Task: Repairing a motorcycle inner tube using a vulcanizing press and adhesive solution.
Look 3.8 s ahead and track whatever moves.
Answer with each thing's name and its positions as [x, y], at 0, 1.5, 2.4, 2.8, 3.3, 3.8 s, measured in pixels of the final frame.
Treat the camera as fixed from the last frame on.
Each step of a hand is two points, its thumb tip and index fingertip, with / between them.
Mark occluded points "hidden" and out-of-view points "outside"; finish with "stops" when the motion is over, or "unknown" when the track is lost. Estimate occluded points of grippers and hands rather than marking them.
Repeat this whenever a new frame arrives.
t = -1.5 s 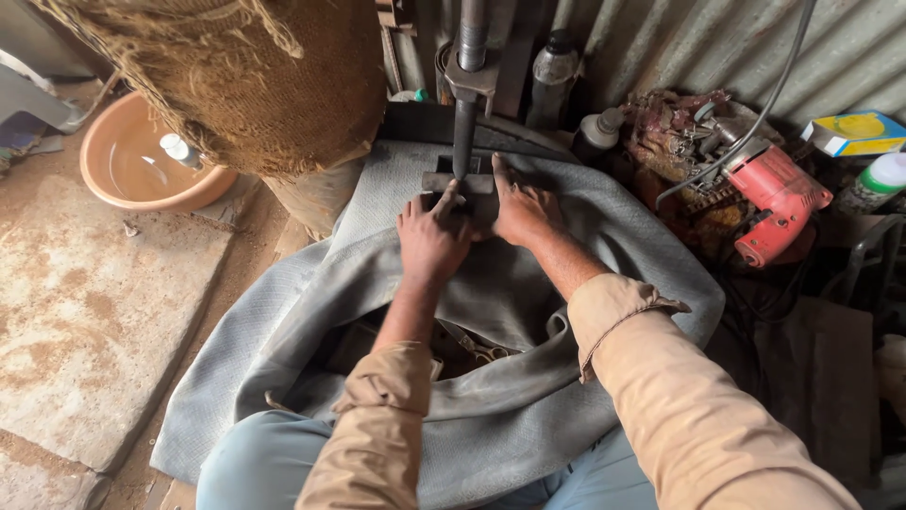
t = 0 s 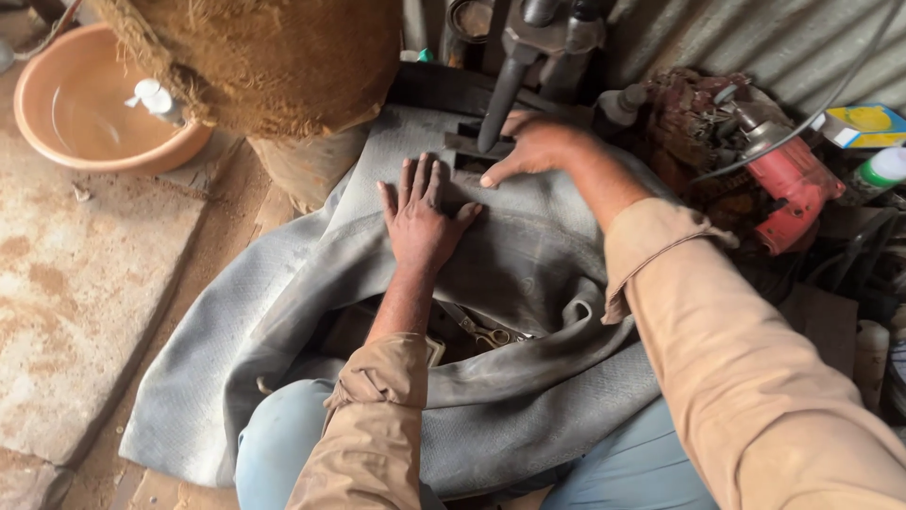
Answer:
left hand: [479, 210]/[436, 160] [486, 207]/[438, 158] [479, 205]/[436, 156] [463, 139]/[449, 160] [456, 140]/[451, 159] [486, 212]/[485, 166]
right hand: [490, 190]/[489, 147] [498, 180]/[497, 131] [492, 200]/[493, 140] stops

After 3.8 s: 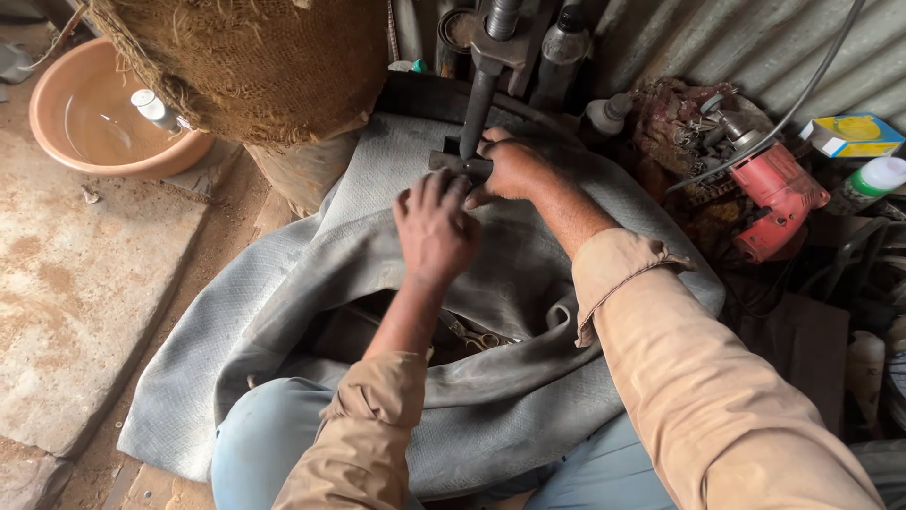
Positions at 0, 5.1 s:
square metal mould with crossbar: [460, 164] [475, 146]
left hand: [462, 218]/[460, 173] [507, 210]/[482, 148]

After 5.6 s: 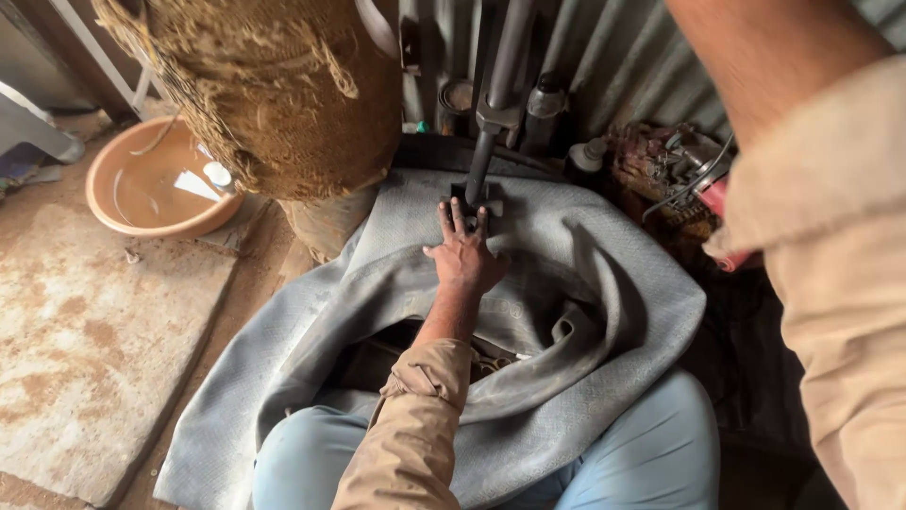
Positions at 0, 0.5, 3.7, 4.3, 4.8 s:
steel press screw with T-handle: hidden [513, 51] hidden hidden [581, 16]
left hand: [508, 258]/[481, 205] [511, 260]/[486, 206] [476, 249]/[437, 223] [471, 241]/[439, 221] [472, 243]/[440, 224]

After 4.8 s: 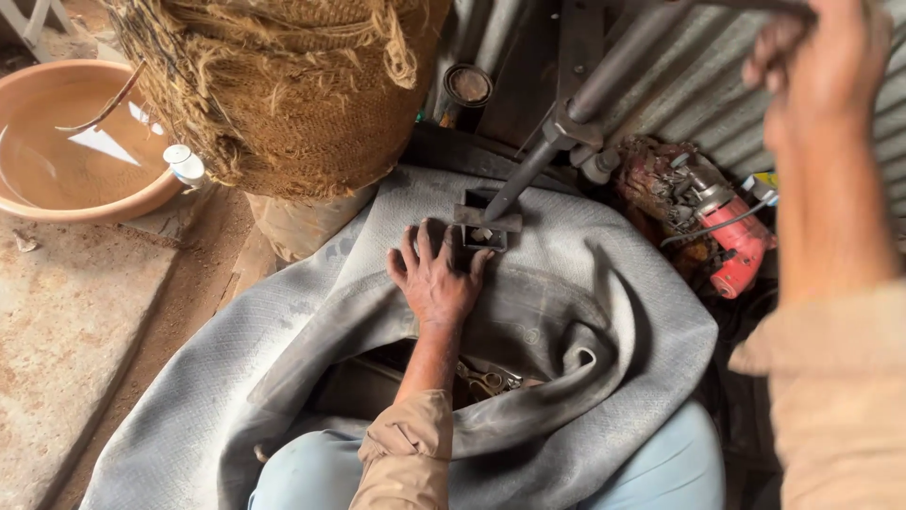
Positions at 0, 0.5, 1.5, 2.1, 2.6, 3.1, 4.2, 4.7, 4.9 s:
steel press screw with T-handle: [651, 28] outside outside [724, 30] [729, 23] outside [747, 4] outside [685, 10]
left hand: [489, 252]/[451, 227] [479, 248]/[458, 223] [682, 114]/[682, 126] [717, 73]/outside outside [800, 52]/outside [864, 176]/[876, 140] [683, 234]/[675, 104] [505, 286]/[440, 209]
right hand: outside/[798, 23] [895, 93]/[800, 144] outside outside [765, 64]/[754, 99] outside/[832, 79] outside outside [670, 56]/[657, 53]

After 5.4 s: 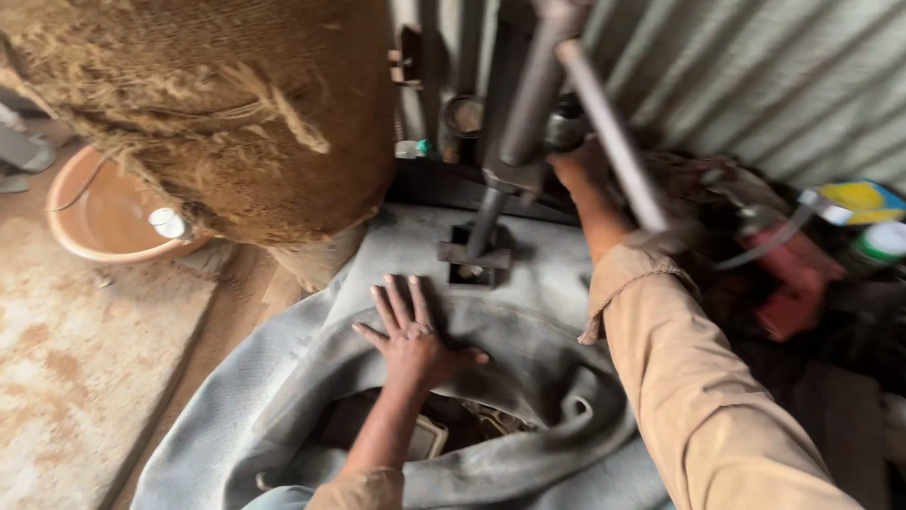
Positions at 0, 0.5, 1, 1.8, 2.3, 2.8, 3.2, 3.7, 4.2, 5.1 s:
grey plastic oil bottle: [565, 127] [585, 143] [630, 178] outside outside outside outside [460, 505] [467, 504] [462, 498]
black bottle cap: [569, 103] [615, 107] [732, 115] outside outside outside outside outside outside outside
left hand: [485, 362]/[405, 277] [487, 355]/[407, 271] [466, 371]/[382, 288] outside/[459, 487] outside/[440, 508] outside outside outside/[423, 495] outside/[409, 508] outside/[388, 497]
right hand: [549, 148]/[588, 135] [576, 132]/[592, 136] [622, 157]/[678, 124] outside/[480, 466] outside/[464, 466] outside/[467, 466] outside/[472, 459] outside/[481, 466] outside/[482, 469] [461, 509]/[483, 463]

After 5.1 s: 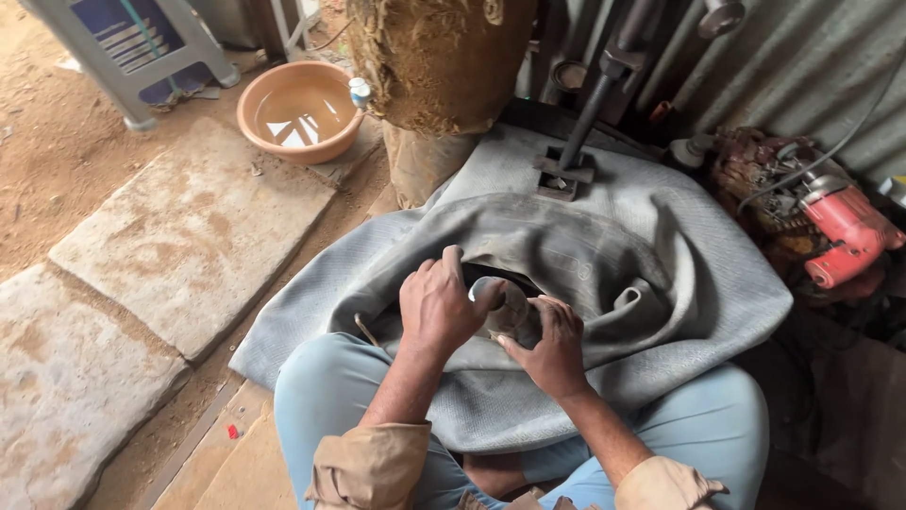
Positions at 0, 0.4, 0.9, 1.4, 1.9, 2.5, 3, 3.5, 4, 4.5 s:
grey plastic oil bottle: [511, 312] [508, 315] [511, 311] [501, 305] [560, 254] [589, 202] [596, 182] stops
black bottle cap: [490, 293] [482, 294] [485, 294] [475, 273] [466, 251] [495, 262] [500, 265] stops
left hand: [501, 291]/[469, 259] [501, 300]/[469, 263] [490, 315]/[492, 265] [464, 253]/[451, 266] [465, 262]/[459, 229] [500, 287]/[489, 251] [507, 292]/[494, 253] [509, 295]/[496, 256] stops
right hand: [503, 342]/[531, 299] [496, 341]/[524, 303] [501, 340]/[528, 298] [501, 334]/[531, 293] [548, 283]/[590, 236] [579, 243]/[594, 191] [592, 231]/[593, 184] [598, 225]/[590, 186] stops

